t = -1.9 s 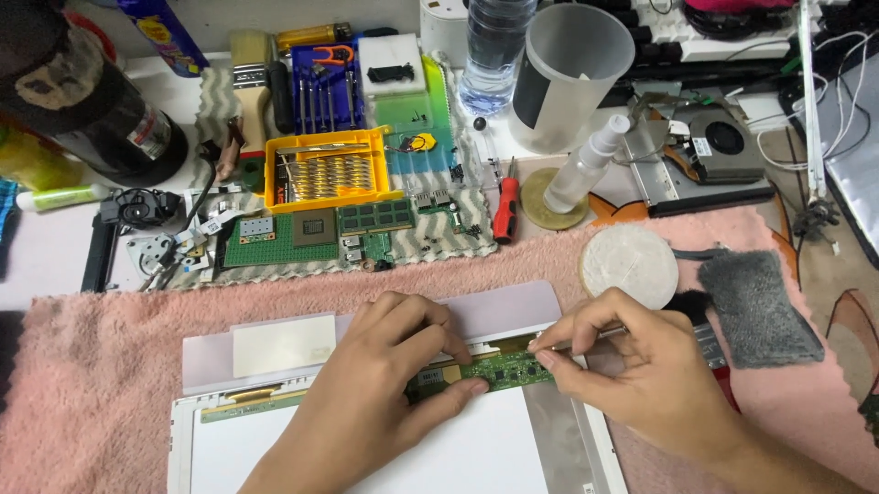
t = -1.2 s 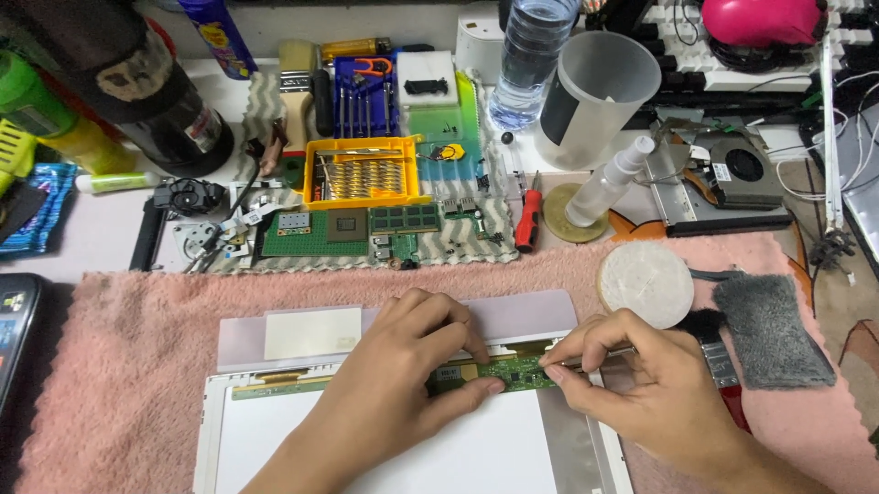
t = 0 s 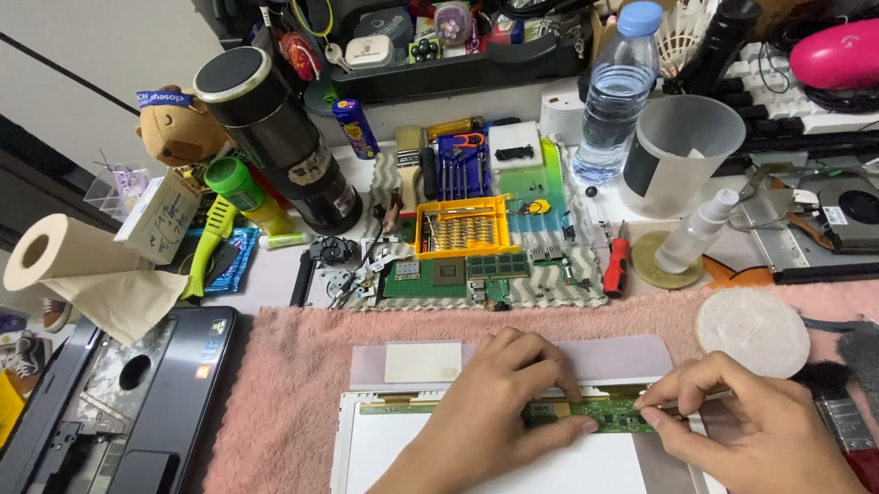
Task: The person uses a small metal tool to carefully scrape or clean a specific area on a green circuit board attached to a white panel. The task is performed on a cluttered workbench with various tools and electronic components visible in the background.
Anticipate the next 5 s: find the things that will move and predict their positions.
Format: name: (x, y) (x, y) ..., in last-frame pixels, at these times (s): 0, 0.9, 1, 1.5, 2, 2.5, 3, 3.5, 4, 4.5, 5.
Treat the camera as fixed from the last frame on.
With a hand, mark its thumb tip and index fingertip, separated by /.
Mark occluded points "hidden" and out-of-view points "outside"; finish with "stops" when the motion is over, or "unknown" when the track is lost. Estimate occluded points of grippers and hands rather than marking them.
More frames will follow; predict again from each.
left hand: (592, 429)/(575, 400) (596, 424)/(577, 398) (596, 424)/(579, 399) (596, 424)/(576, 400) (596, 425)/(576, 401) (595, 427)/(575, 405) (595, 428)/(575, 403) (594, 427)/(574, 403) (593, 426)/(573, 402) (585, 412)/(576, 400) (582, 411)/(575, 401)

